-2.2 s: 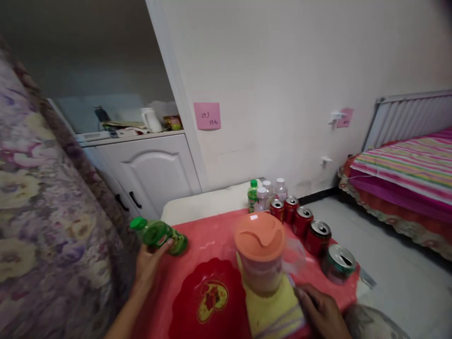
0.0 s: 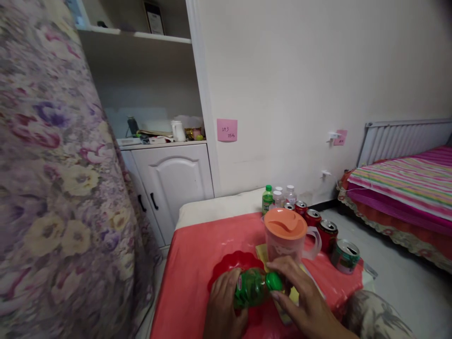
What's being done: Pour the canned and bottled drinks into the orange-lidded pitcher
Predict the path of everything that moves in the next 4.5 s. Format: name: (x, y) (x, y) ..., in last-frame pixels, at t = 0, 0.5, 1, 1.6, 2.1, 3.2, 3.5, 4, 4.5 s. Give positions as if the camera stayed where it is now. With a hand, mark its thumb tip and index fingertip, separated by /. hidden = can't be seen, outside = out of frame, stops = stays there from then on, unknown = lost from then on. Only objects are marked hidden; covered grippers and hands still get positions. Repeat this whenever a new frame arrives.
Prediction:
green plastic bottle: (251, 287) (254, 289) (252, 287) (250, 284) (234, 273) (231, 271) (234, 270) (232, 270) (234, 274)
green bottle cap: (274, 282) (278, 283) (276, 284) (293, 280) (323, 278) (323, 282) stops
clear pitcher with orange lid: (285, 240) (285, 240) (285, 240) (285, 240) (285, 240) (285, 240) (285, 242) (281, 240) (277, 256)
left hand: (239, 303)/(241, 273) (241, 304)/(243, 273) (242, 301)/(241, 273) (238, 297)/(238, 270) (240, 283)/(226, 262) (239, 282)/(228, 262) (241, 282)/(230, 261) (239, 284)/(231, 263) (241, 293)/(234, 265)
right hand: (275, 292)/(268, 273) (276, 288)/(273, 279) (277, 295)/(269, 275) (291, 288)/(286, 274) (321, 279)/(320, 275) (316, 239)/(312, 238) (313, 229)/(312, 242) (310, 221)/(317, 236) (296, 214)/(309, 231)

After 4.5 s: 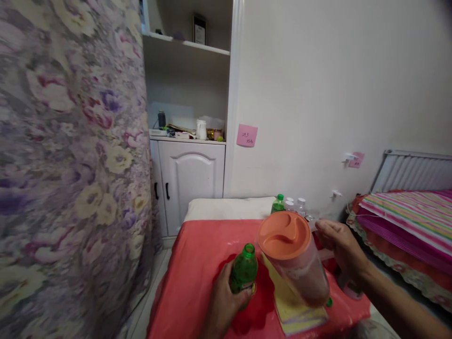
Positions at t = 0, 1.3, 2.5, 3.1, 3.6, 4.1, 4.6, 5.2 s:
clear pitcher with orange lid: (295, 257) (292, 249) (291, 245) (292, 244) stops
right hand: (317, 221)/(326, 240) (296, 213)/(306, 224) (290, 213)/(301, 220) (288, 213)/(303, 219) (286, 212)/(300, 218) stops

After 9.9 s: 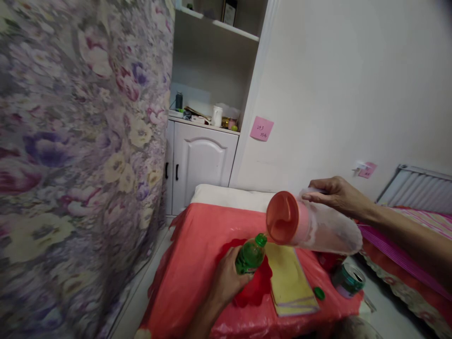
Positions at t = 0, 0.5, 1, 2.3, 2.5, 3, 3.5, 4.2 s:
clear pitcher with orange lid: (312, 225) (311, 225) (310, 225) (309, 225) (309, 225) (307, 228) (301, 237) (299, 232)
left hand: (248, 274)/(250, 253) (249, 275)/(249, 254) (248, 276)/(249, 254) (249, 275)/(249, 253) (249, 274)/(249, 255) (248, 275)/(249, 253) (249, 274)/(249, 250) (249, 264)/(241, 244)
right hand: (302, 196)/(313, 204) (301, 195)/(314, 204) (300, 195)/(312, 204) (297, 197)/(308, 205) (298, 198)/(308, 205) (298, 198)/(307, 206) (305, 206)/(315, 217) (325, 224)/(323, 238)

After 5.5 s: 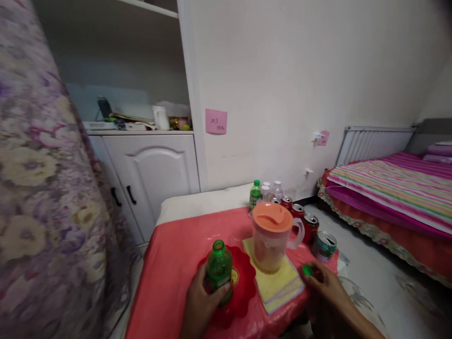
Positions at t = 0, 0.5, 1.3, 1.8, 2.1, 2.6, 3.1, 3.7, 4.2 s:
green plastic bottle: (220, 270) (223, 277) stops
green bottle cap: (307, 270) (240, 253) (226, 249) (225, 252) (225, 248) (224, 250) stops
left hand: (227, 282)/(216, 261) (228, 294)/(223, 263) (227, 295)/(224, 262) stops
right hand: (304, 274)/(303, 271) (242, 261)/(236, 249) (232, 256)/(216, 259) (230, 254)/(217, 267) (227, 262)/(221, 258) (229, 256)/(218, 253) (225, 264)/(225, 250) (227, 262)/(220, 247) (223, 265)/(229, 250)

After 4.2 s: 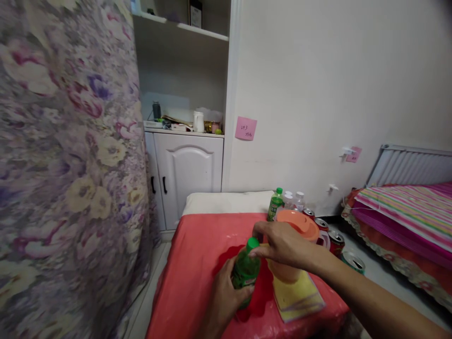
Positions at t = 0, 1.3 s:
right hand: (252, 254)/(256, 243) (268, 302)/(258, 283)

